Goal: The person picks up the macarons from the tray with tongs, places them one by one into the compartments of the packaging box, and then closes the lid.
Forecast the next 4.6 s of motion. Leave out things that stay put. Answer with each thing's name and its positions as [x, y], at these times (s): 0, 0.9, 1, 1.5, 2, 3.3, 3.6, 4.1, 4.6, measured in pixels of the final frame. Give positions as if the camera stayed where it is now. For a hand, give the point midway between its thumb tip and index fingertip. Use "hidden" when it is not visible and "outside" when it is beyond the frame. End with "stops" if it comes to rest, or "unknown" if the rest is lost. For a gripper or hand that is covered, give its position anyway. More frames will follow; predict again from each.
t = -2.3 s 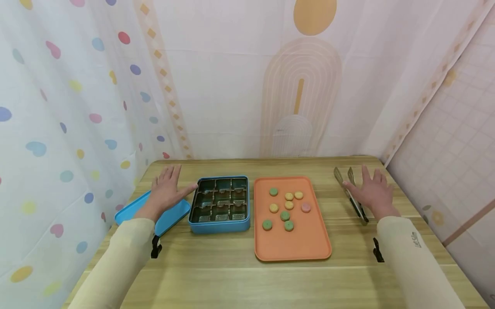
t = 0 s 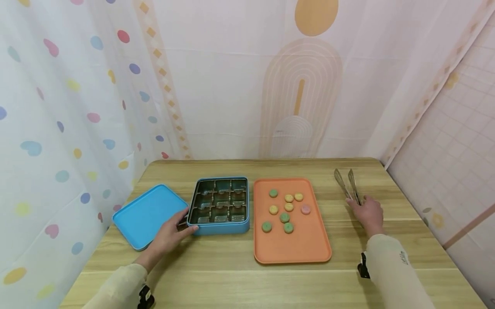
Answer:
metal tongs: [351, 192] [351, 188] [348, 183] [329, 178] [310, 187] [294, 194] [295, 193] [296, 191] [298, 189]
right hand: [344, 197] [345, 202] [343, 198] [326, 190] [310, 195] [294, 199] [295, 199] [296, 198] [298, 196]

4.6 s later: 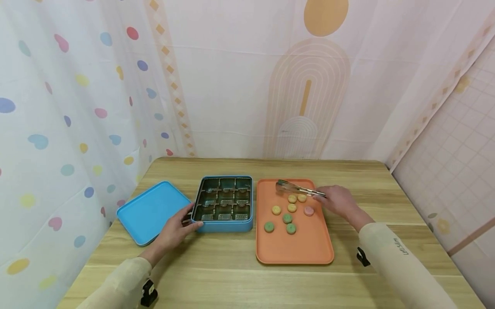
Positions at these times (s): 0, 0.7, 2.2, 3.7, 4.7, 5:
metal tongs: [302, 190] [285, 189] [267, 205] [320, 223] [317, 228] [318, 227]
green macaron: [280, 187] [261, 186] [240, 216] stops
right hand: [302, 197] [288, 198] [270, 211] [323, 226] [322, 231] [322, 230]

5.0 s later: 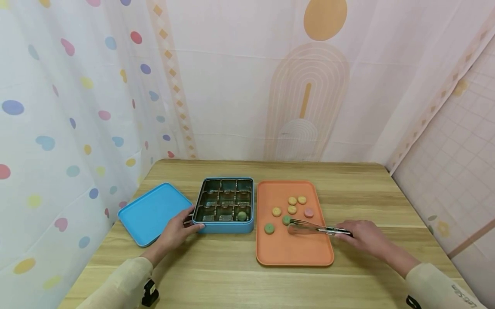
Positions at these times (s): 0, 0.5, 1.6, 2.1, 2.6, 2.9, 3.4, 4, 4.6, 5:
metal tongs: [319, 228] [318, 223] [252, 210] [251, 208] [259, 203] [269, 201] [293, 208] [296, 223] stops
green macaron: [292, 227] [291, 221] [227, 210] [224, 219] hidden hidden hidden hidden hidden hidden
right hand: [323, 231] [320, 229] [257, 214] [255, 211] [264, 211] [273, 209] [295, 215] [299, 225] stops

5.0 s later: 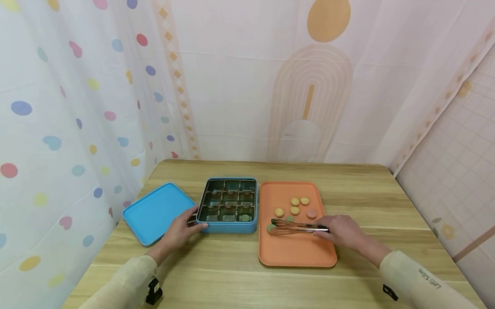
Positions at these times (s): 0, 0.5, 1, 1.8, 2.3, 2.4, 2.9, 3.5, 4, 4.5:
metal tongs: [299, 227] [300, 225] [301, 224] [286, 205] [251, 205] [247, 205] [237, 206] [243, 200] [282, 196] [308, 208]
green macaron: [272, 228] [273, 226] [275, 224] [260, 203] [227, 202] [222, 203] [213, 207] [211, 217] stops
right hand: [302, 229] [303, 228] [304, 226] [291, 214] [260, 214] [256, 214] [242, 209] [249, 205] [283, 203] [309, 213]

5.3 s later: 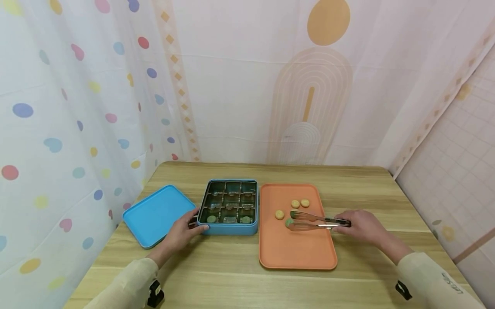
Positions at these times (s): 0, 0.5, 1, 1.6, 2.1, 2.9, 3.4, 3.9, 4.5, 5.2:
metal tongs: [319, 221] [317, 222] [317, 221] [316, 219] [315, 214] [294, 199] [274, 196] [270, 197] [282, 196] [302, 203]
green macaron: [290, 223] [290, 223] [290, 221] [291, 216] [291, 210] [270, 197] [250, 195] [246, 196] hidden hidden
right hand: [321, 223] [319, 225] [320, 224] [319, 223] [318, 219] [297, 205] [278, 203] [273, 203] [284, 203] [305, 212]

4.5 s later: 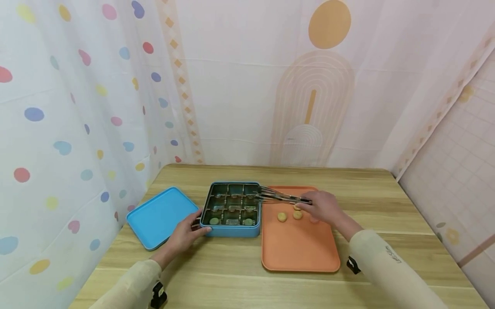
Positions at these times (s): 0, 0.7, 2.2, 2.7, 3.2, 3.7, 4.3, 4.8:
metal tongs: [284, 197] [304, 205] [307, 219] [307, 219] [308, 214] [297, 204] [279, 201] [266, 199]
yellow macaron: [282, 216] [282, 216] [282, 216] [283, 217] [284, 210] [272, 202] [256, 198] [243, 196]
right hand: [286, 205] [307, 214] [311, 224] [311, 225] [311, 220] [300, 212] [282, 208] [270, 207]

